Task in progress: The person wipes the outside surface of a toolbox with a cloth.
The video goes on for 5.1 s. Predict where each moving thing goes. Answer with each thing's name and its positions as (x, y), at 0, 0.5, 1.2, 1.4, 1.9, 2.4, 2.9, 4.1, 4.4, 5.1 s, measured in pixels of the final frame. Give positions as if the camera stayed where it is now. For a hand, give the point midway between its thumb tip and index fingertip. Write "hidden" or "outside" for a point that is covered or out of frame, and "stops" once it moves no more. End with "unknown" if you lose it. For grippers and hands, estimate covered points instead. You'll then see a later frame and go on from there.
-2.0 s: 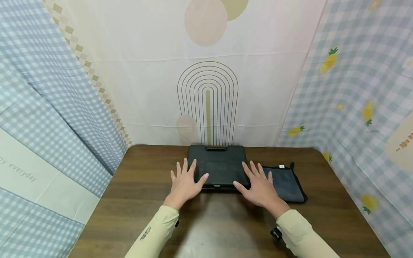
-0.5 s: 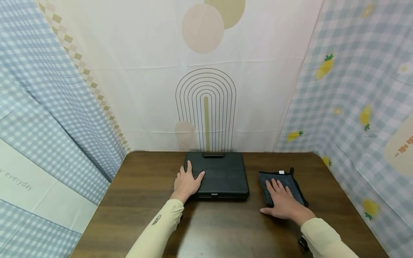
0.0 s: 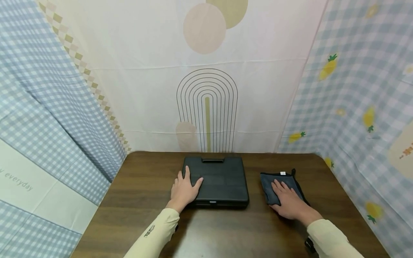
dark blue-gray cloth: (283, 189) (277, 185) (259, 173) (254, 165) (224, 160) (223, 168) (224, 166) (224, 161) (230, 160) (233, 158)
right hand: (271, 195) (273, 184) (262, 159) (257, 154) (218, 156) (209, 168) (210, 164) (214, 158) (221, 156) (232, 153)

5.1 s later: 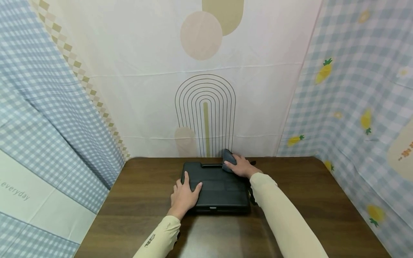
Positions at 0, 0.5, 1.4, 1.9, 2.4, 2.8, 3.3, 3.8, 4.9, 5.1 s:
dark blue-gray cloth: (232, 162) (234, 162) (243, 183) (247, 200) (247, 200) (243, 200) (237, 200) (231, 199) (228, 169) (228, 169)
right hand: (231, 158) (236, 157) (243, 181) (245, 198) (244, 199) (236, 201) unknown

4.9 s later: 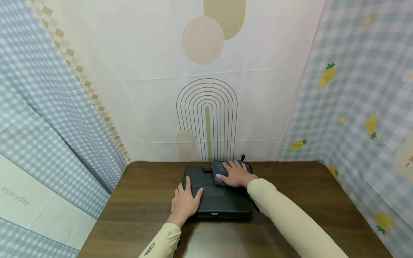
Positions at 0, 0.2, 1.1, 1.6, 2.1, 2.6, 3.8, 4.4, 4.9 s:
dark blue-gray cloth: (230, 173) (230, 173) (231, 170) (235, 166) (235, 166) (238, 172) (244, 203) (241, 207) (232, 206)
right hand: (222, 169) (222, 167) (225, 164) (236, 161) (237, 162) (240, 168) (244, 202) (233, 207) (221, 207)

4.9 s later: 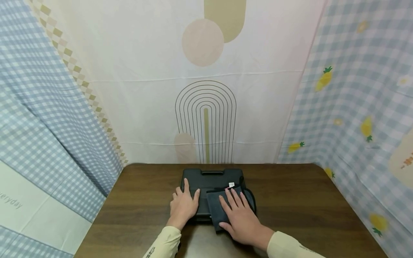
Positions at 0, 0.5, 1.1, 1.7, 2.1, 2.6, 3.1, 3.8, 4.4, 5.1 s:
dark blue-gray cloth: (230, 209) (229, 207) (228, 183) (226, 174) (227, 174) (230, 173) (235, 170) (237, 172) (241, 185) (244, 211)
right hand: (219, 210) (218, 205) (219, 179) (219, 169) (219, 169) (224, 167) (236, 165) (239, 166) (244, 180) (246, 207)

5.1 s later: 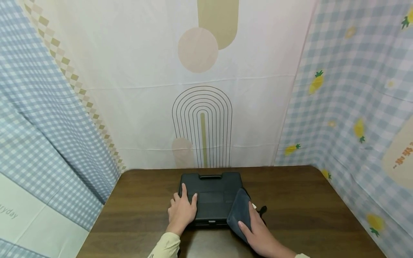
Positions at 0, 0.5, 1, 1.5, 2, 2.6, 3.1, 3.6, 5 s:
dark blue-gray cloth: (243, 214) (243, 215) (242, 216) (237, 216) (231, 216) (231, 216) (229, 212) (226, 194) (203, 200)
left hand: (192, 189) (192, 189) (192, 189) (192, 189) (192, 189) (192, 189) (192, 189) (189, 187) (207, 186)
right hand: (245, 210) (242, 214) (235, 216) unknown

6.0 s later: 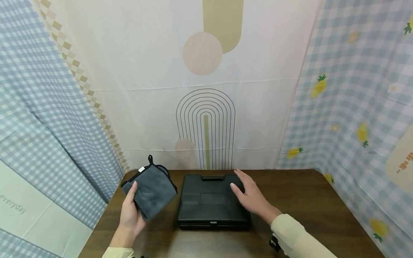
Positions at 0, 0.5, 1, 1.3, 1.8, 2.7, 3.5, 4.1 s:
dark blue-gray cloth: hidden hidden (143, 197) (147, 196) (162, 196) (182, 199) (185, 183) (187, 182)

